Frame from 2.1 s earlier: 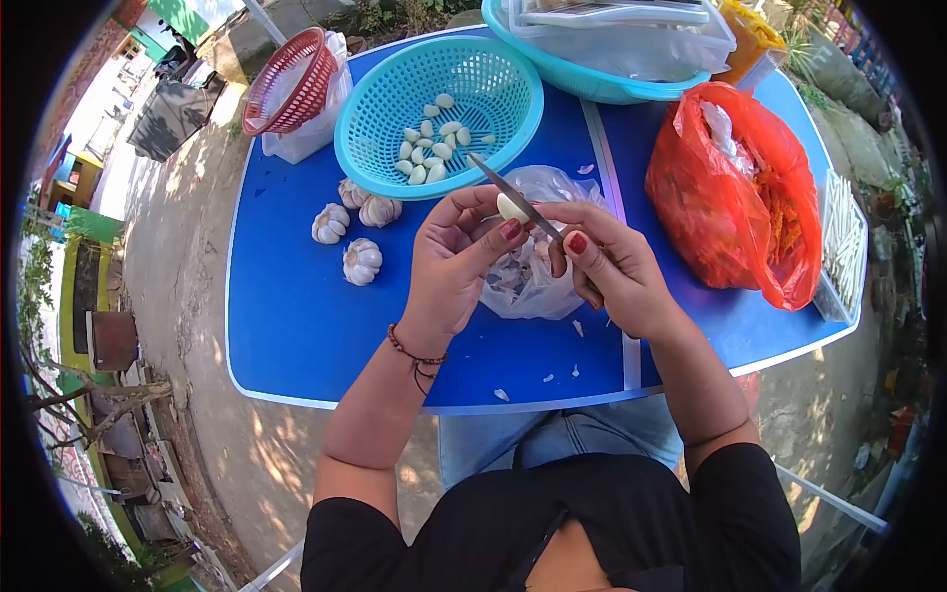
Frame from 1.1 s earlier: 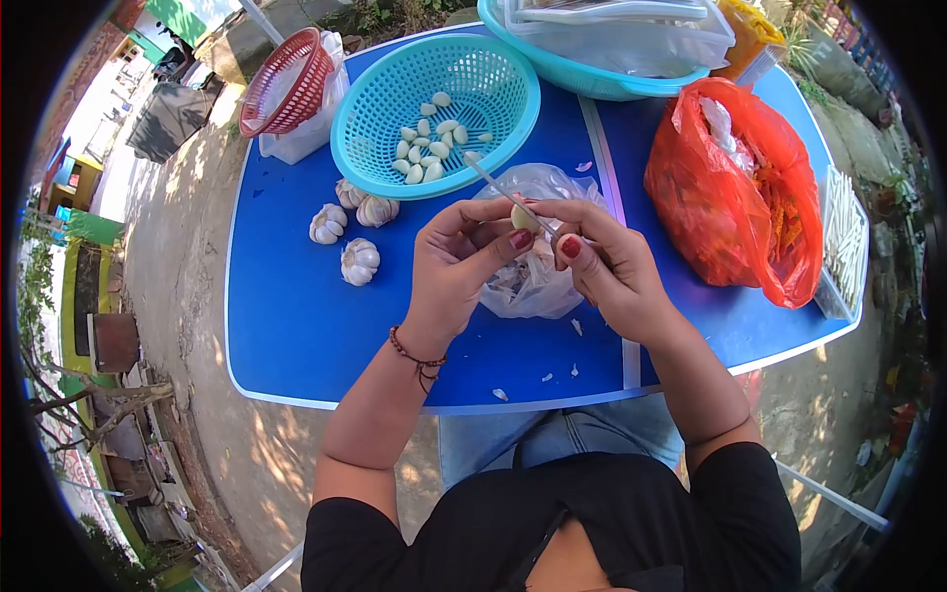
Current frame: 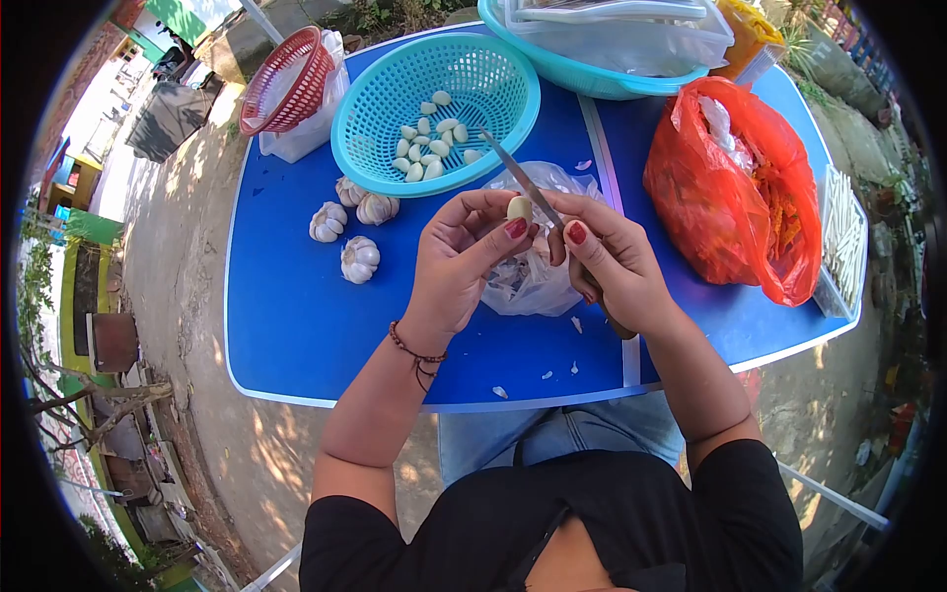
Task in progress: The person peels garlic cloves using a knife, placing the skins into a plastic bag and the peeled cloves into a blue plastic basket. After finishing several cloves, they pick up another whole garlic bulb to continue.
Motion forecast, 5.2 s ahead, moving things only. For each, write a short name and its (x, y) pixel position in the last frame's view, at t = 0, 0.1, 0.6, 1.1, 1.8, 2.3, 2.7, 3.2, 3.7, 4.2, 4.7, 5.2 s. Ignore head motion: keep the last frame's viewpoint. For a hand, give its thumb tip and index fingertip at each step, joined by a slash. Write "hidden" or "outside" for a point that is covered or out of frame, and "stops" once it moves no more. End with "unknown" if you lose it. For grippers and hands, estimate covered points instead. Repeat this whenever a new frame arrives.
kitchen knife: (550, 215) (551, 215) (552, 219) (552, 218) (562, 210) (563, 207) (560, 205) (548, 220) (527, 204) (514, 157) (544, 232) (541, 269)
garlic clove: (519, 210) (523, 209) (524, 207) (519, 204) (518, 205) (517, 211) (511, 203) (525, 214) (474, 190) hidden hidden hidden
partial garlic bulb: hidden hidden hidden hidden hidden hidden hidden hidden (480, 250) (480, 250) (488, 247) (517, 238)
left hand: (512, 227)/(510, 195) (512, 224)/(510, 192) (512, 221)/(513, 195) (509, 218)/(510, 190) (499, 214)/(511, 194) (496, 214)/(513, 197) (508, 217)/(507, 183) (522, 235)/(515, 203) (480, 205)/(461, 186) (446, 180)/(447, 157) (485, 265)/(496, 229) (519, 256)/(518, 220)
right hand: (574, 225)/(541, 192) (577, 226)/(543, 190) (574, 226)/(541, 202) (571, 227)/(539, 200) (580, 220)/(547, 190) (581, 215)/(548, 189) (580, 215)/(555, 207) (569, 231)/(539, 204) (547, 244)/(541, 201) (532, 187)/(529, 146) (577, 252)/(554, 214) (562, 276)/(538, 230)

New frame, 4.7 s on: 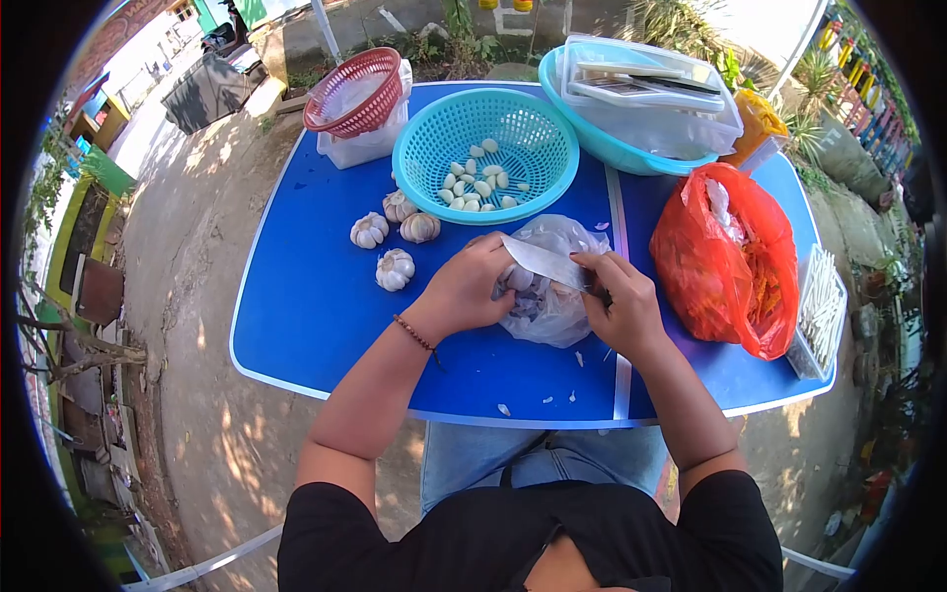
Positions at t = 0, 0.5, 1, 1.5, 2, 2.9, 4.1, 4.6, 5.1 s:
kitchen knife: (568, 272) (563, 301) (569, 296) (572, 275) (584, 258) (550, 289) (604, 244) (575, 269) (590, 270)
garlic clove: hidden hidden hidden hidden (530, 241) (541, 268) (548, 291) (540, 268) (542, 270)
partial garlic bulb: (518, 278) (548, 272) (566, 273) hidden hidden (577, 249) stops
left hand: (511, 294)/(526, 265) (545, 289)/(549, 259) (543, 298)/(553, 270) (549, 289)/(556, 269) (527, 257)/(529, 234) (538, 284)/(539, 261) (546, 297)/(556, 275) (539, 276)/(542, 252) (527, 280)/(538, 252)
right hand: (592, 293)/(580, 258) (578, 311)/(567, 268) (586, 312)/(575, 259) (591, 302)/(578, 257) (587, 281)/(597, 244) (569, 310)/(564, 273) (611, 267)/(599, 249) (588, 290)/(588, 260) (604, 290)/(594, 260)

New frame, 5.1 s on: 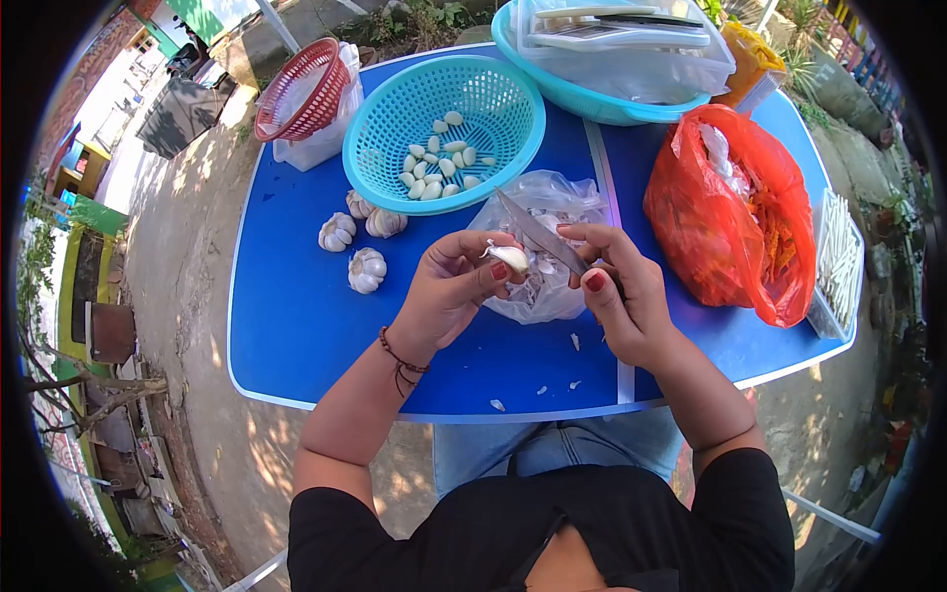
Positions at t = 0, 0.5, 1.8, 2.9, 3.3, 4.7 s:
kitchen knife: (564, 253) (532, 279) (584, 211) (537, 271) (552, 259) (575, 224)
left hand: (492, 272)/(503, 236) (500, 274)/(512, 238) (516, 278)/(521, 242) (524, 284)/(520, 263) (519, 271)/(510, 251) (499, 253)/(513, 220)
right hand: (582, 277)/(569, 239) (555, 303)/(543, 255) (601, 239)/(580, 215) (558, 282)/(537, 255) (580, 256)/(557, 280) (593, 234)/(568, 231)

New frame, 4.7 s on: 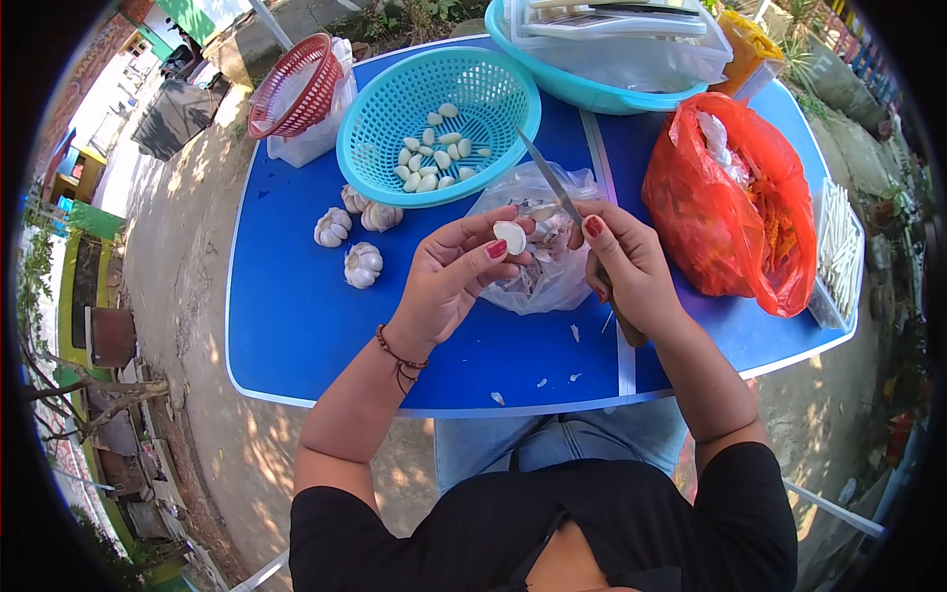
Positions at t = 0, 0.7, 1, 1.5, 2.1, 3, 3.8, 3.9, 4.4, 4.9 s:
kitchen knife: (573, 213) (535, 260) (544, 251) (537, 254) (564, 229) (540, 249) (569, 225) (566, 228) (522, 287) (522, 267)
left hand: (496, 244)/(509, 211) (508, 262)/(507, 241) (511, 267)/(505, 248) (512, 267)/(501, 245) (507, 261)/(506, 232) (512, 265)/(503, 243) (507, 252)/(512, 215) (499, 253)/(507, 219) (488, 249)/(501, 236) (499, 259)/(506, 241)
right hand: (590, 223)/(566, 220) (560, 275)/(531, 250) (566, 262)/(537, 236) (561, 269)/(530, 245) (586, 237)/(549, 223) (569, 261)/(535, 242) (591, 251)/(570, 227) (591, 253)/(581, 219) (542, 315)/(533, 247) (553, 292)/(536, 245)

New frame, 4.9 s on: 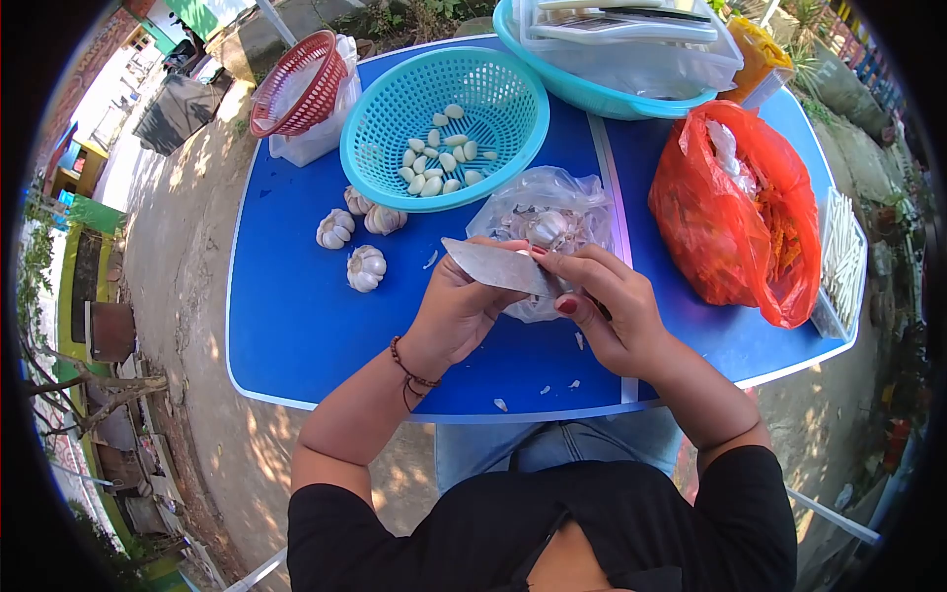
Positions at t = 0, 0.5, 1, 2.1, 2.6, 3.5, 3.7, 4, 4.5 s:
kitchen knife: (530, 277) (585, 219) (551, 266) (554, 256) (555, 257) (541, 271) (538, 271) (546, 256) (540, 269)
garlic clove: (524, 256) (520, 275) (526, 256) (531, 257) (530, 256) (532, 259) (532, 259) (533, 260) hidden
left hand: (506, 268)/(513, 249) (513, 276)/(529, 246) (520, 273)/(518, 231) (518, 275)/(522, 247) (515, 273)/(520, 246) (526, 288)/(523, 249) stops
right hand: (560, 302)/(544, 256) (598, 254)/(578, 223) (576, 282)/(556, 244) (578, 276)/(544, 241) (581, 273)/(542, 244) (567, 293)/(543, 247) (565, 293)/(542, 246) (573, 283)/(547, 248) (563, 291)/(542, 243)

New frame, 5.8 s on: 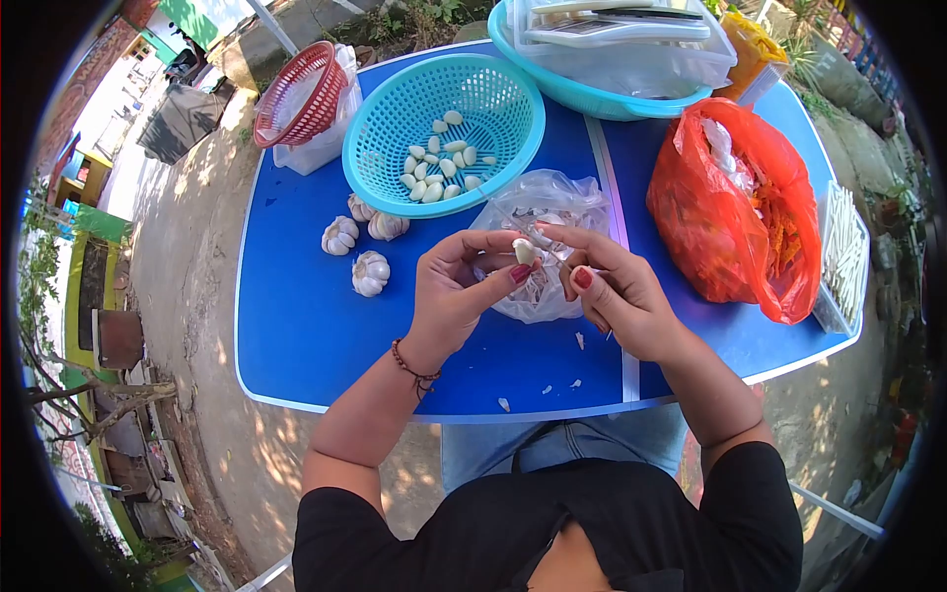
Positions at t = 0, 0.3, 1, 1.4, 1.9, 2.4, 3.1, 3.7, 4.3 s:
kitchen knife: (547, 252) (543, 261) (548, 253) (544, 258) (548, 254) (562, 239) (543, 269) (545, 261) (552, 257)
left hand: (518, 275)/(515, 239) (523, 279)/(518, 245) (517, 272)/(519, 246) (519, 278)/(523, 253) (519, 272)/(523, 246) (499, 258)/(505, 241) (509, 273)/(507, 241) (509, 273)/(506, 246) (506, 266)/(506, 236)
right hand: (577, 273)/(547, 240) (566, 280)/(542, 242) (575, 273)/(554, 237) (569, 280)/(541, 250) (572, 275)/(543, 244) (583, 255)/(556, 227) (564, 289)/(536, 247) (571, 285)/(538, 253) (578, 271)/(542, 240)

